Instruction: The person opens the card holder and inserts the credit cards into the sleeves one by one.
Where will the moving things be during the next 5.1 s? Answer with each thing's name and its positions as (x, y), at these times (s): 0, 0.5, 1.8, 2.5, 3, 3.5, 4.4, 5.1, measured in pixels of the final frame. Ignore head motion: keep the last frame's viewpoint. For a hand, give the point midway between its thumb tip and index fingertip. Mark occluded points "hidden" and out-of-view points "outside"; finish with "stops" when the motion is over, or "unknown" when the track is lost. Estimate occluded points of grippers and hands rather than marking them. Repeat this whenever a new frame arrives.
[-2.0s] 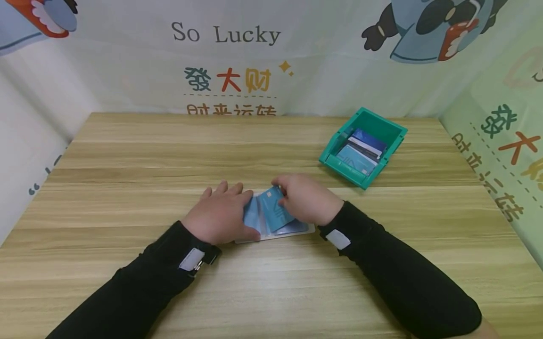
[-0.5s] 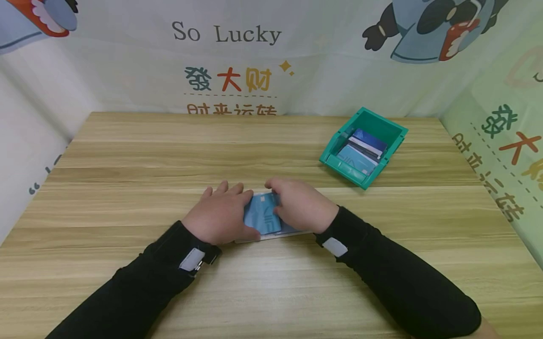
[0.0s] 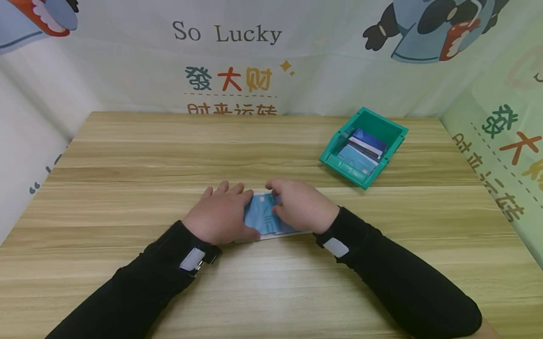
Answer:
right hand: (264, 195) (261, 196) (250, 205) (269, 184) (334, 140) (349, 149) (347, 162) (350, 159)

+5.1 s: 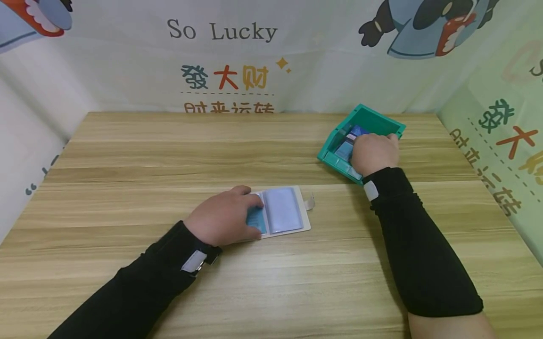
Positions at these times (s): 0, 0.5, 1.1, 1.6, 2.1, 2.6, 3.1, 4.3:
teal credit card: (345, 152) (346, 152) (346, 151) (346, 151) (347, 150) (350, 138) (322, 135) (259, 180)
left hand: (257, 217) (257, 217) (256, 217) (257, 214) (256, 212) (256, 205) (253, 182) (249, 168)
right hand: (348, 156) (346, 159) (348, 155) (348, 149) (344, 148) (347, 135) (324, 133) (270, 176)

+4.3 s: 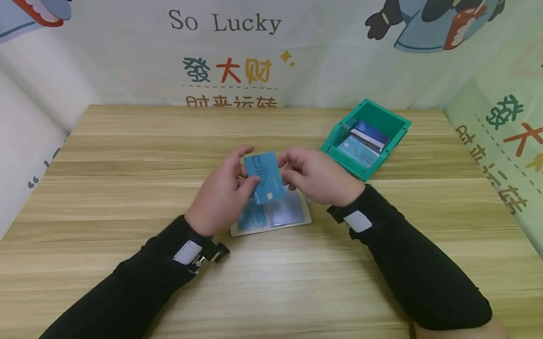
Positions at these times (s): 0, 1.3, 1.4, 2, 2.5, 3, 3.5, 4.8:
teal credit card: (264, 178) (255, 197) (255, 198) (256, 204) (261, 203) (263, 203) (266, 203) (274, 204)
left hand: (252, 164) (248, 183) (248, 183) (249, 187) (252, 188) (250, 192) (253, 193) (258, 195)
right hand: (273, 172) (281, 197) stops

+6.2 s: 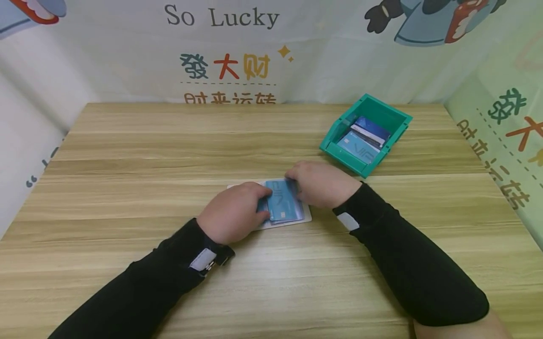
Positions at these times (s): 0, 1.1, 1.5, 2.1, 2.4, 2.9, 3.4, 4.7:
left hand: (265, 200) (259, 197) (251, 199) (250, 201) stops
right hand: (284, 186) (278, 197) (279, 198) (278, 199) (276, 199) (278, 201) (280, 201) (277, 178)

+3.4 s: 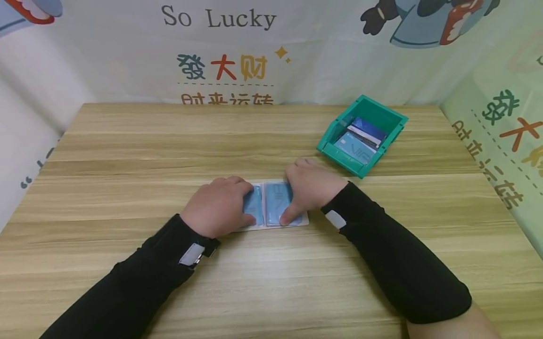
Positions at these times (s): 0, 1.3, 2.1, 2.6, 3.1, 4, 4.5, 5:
teal credit card: (281, 203) (279, 200) (267, 199) (261, 200) (254, 201) stops
right hand: (278, 201) (274, 178) (260, 172) (252, 183) (252, 186) (256, 201) (259, 192) (323, 134)

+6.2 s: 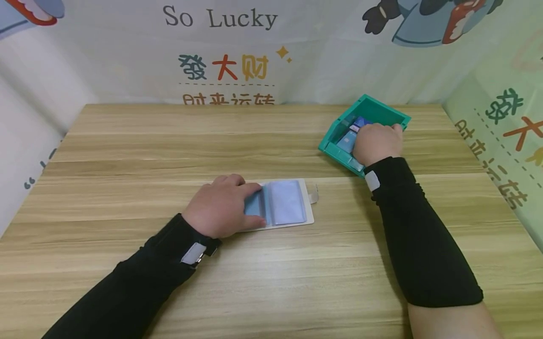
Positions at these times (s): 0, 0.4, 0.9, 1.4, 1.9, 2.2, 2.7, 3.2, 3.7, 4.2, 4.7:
teal credit card: (347, 142) (348, 141) (348, 141) (347, 139) (351, 124) (349, 128) (319, 148) (295, 178) (282, 194) (276, 199) (272, 200)
right hand: (351, 148) (351, 143) (350, 140) (347, 141) (351, 124) (345, 117) (315, 135) (288, 162) (274, 177) (271, 184) (269, 190)

